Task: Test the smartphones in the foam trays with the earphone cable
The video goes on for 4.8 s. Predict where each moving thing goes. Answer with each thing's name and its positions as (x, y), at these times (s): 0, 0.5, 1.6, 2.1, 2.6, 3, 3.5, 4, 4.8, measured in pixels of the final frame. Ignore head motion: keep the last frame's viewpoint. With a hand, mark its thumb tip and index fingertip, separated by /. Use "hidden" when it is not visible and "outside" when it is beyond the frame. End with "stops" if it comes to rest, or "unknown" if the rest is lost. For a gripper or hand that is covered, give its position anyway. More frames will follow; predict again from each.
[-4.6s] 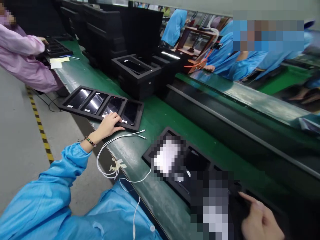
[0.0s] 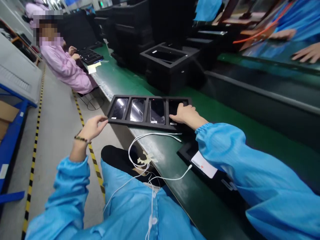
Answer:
left hand: (108, 121)/(108, 120) (125, 108)/(126, 103) (128, 104)/(127, 101) (145, 108)/(144, 104) (143, 107)/(142, 103) (129, 120)/(130, 115) (125, 107)/(121, 104) (122, 101)/(119, 102) (121, 102)/(117, 103)
right hand: (169, 117)/(181, 108) (173, 117)/(181, 109) (155, 106)/(157, 105) (163, 100)/(163, 103) (172, 109)/(171, 108) (154, 124)/(153, 120) (170, 107)/(175, 105) (176, 105)/(177, 109) (154, 114)/(158, 109)

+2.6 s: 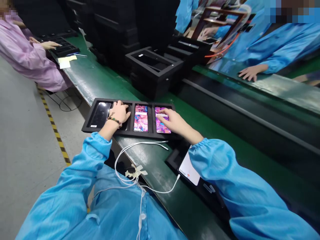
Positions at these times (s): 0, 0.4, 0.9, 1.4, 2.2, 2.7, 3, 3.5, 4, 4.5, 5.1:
black smartphone: (100, 115) (100, 115) (102, 114) (103, 116) (102, 115) (100, 114) (98, 121) (100, 116) stops
black smartphone: (122, 118) (122, 117) (122, 117) (122, 117) (122, 117) (122, 117) (122, 117) (122, 117) (121, 122) (121, 125) (121, 125)
black smartphone: (141, 118) (141, 118) (141, 118) (141, 118) (141, 119) (139, 117) (144, 125) stops
left hand: (129, 113)/(127, 108) (114, 129)/(115, 123) (108, 113)/(104, 109) (106, 107)/(102, 107) (104, 108)/(99, 108) (98, 112)/(96, 111) (98, 117)/(97, 114) (130, 114)/(119, 108) (127, 114)/(118, 120) (110, 128)/(111, 126) (118, 135)/(117, 117)
right hand: (158, 117)/(157, 115) (141, 133)/(139, 127) (155, 115)/(159, 112) (161, 113)/(162, 116) (140, 121)/(144, 116) (141, 114)/(144, 106) (145, 122)/(147, 115) (164, 110)/(164, 110) (169, 109)/(170, 108) (169, 99)/(164, 106) (171, 99)/(167, 106)

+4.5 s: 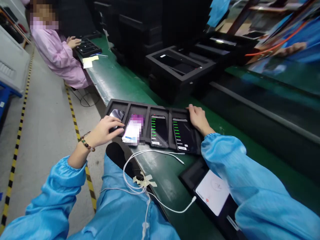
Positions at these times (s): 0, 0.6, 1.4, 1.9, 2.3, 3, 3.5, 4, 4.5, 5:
left hand: (122, 130)/(123, 127) (130, 138)/(131, 119) (118, 122)/(114, 114) (121, 119)/(118, 113) (104, 121)/(106, 123) (110, 126)/(111, 120) (136, 159)/(134, 161) (150, 148)/(149, 135) (119, 128)/(117, 121) (100, 127)/(103, 123)
right hand: (190, 104)/(183, 111) (192, 105)/(186, 112) (192, 104)/(188, 113) (193, 105)/(187, 113) (192, 106)/(187, 113) (194, 107)/(188, 113) (193, 106)/(188, 113) (162, 147)/(159, 137) (181, 142)/(175, 132) (203, 127)/(199, 120)

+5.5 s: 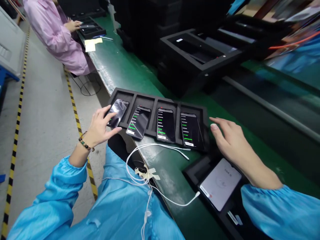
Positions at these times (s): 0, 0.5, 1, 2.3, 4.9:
white charging cable: (135, 149) (135, 149) (135, 149) (92, 162) (113, 169)
white charging cable: (138, 150) (138, 150) (138, 150) (91, 164) (118, 174)
left hand: (121, 128)/(118, 114) (138, 136)/(137, 119) (125, 146)/(123, 156) (84, 133)/(95, 138) (112, 122)/(111, 129)
right hand: (211, 126)/(205, 120) (182, 141)/(173, 129) (205, 145)/(194, 132) (126, 107)/(126, 104) (107, 96)/(113, 99)

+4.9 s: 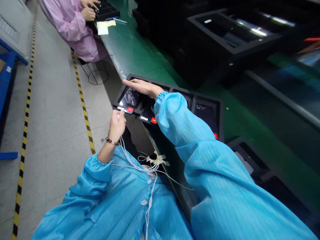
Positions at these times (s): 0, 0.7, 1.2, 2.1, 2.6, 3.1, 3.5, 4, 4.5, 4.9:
black smartphone: (149, 113) (152, 111) (152, 110) (155, 107) stops
black smartphone: (177, 118) (177, 118) (177, 118) (180, 115) (179, 114) (178, 113) (178, 113) (178, 114) (179, 114) (187, 111)
white charging cable: (125, 152) (124, 131) stops
white charging cable: (127, 159) (132, 156) (135, 151) (143, 136) stops
white charging cable: (120, 166) (120, 166) (120, 166) (120, 166) (114, 165) (144, 170) (139, 167) (148, 172) (146, 167) (154, 157)
left hand: (125, 108)/(123, 115) (152, 126)/(151, 129) (152, 124)/(151, 128) (112, 140)/(107, 152) (92, 140)/(96, 140) (156, 166)/(155, 160) (183, 134)/(184, 139) (179, 131)/(186, 135) (181, 125)/(182, 133) (194, 137)/(191, 130)
right hand: (122, 80)/(126, 86) (152, 93)/(152, 95) (150, 92)/(153, 96) (168, 89)/(168, 92) (187, 88)/(185, 92) (182, 90)/(179, 94) (179, 92)/(177, 97) (180, 93)/(179, 100) (181, 96)/(179, 97) (260, 186)/(240, 162)

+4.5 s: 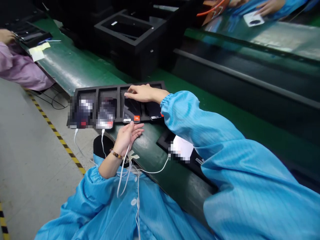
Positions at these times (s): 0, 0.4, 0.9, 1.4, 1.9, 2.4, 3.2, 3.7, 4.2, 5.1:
white earphone cable: (152, 173) (152, 173) (152, 173) (152, 173) (152, 173) (152, 173) (179, 219) (188, 232) (206, 230) hidden
white charging cable: (122, 170) (116, 159) (120, 148) (120, 148) (120, 148) (120, 148) (120, 148) (120, 148) hidden hidden
left hand: (134, 118)/(138, 125) (134, 127)/(135, 121) (125, 190)/(136, 176) (171, 146)/(172, 138) (172, 135)/(171, 129) (170, 136)/(166, 136) (229, 205)/(200, 200) (270, 229)/(241, 222) (271, 224)/(241, 214) unknown
right hand: (124, 94)/(127, 95) (195, 141)/(181, 129) (201, 157)/(192, 136) (196, 162)/(192, 150) (200, 160)/(197, 148) (186, 162)/(191, 152) (284, 165)/(258, 155) (291, 168)/(258, 158) (295, 166)/(264, 163) (270, 166)/(261, 160)

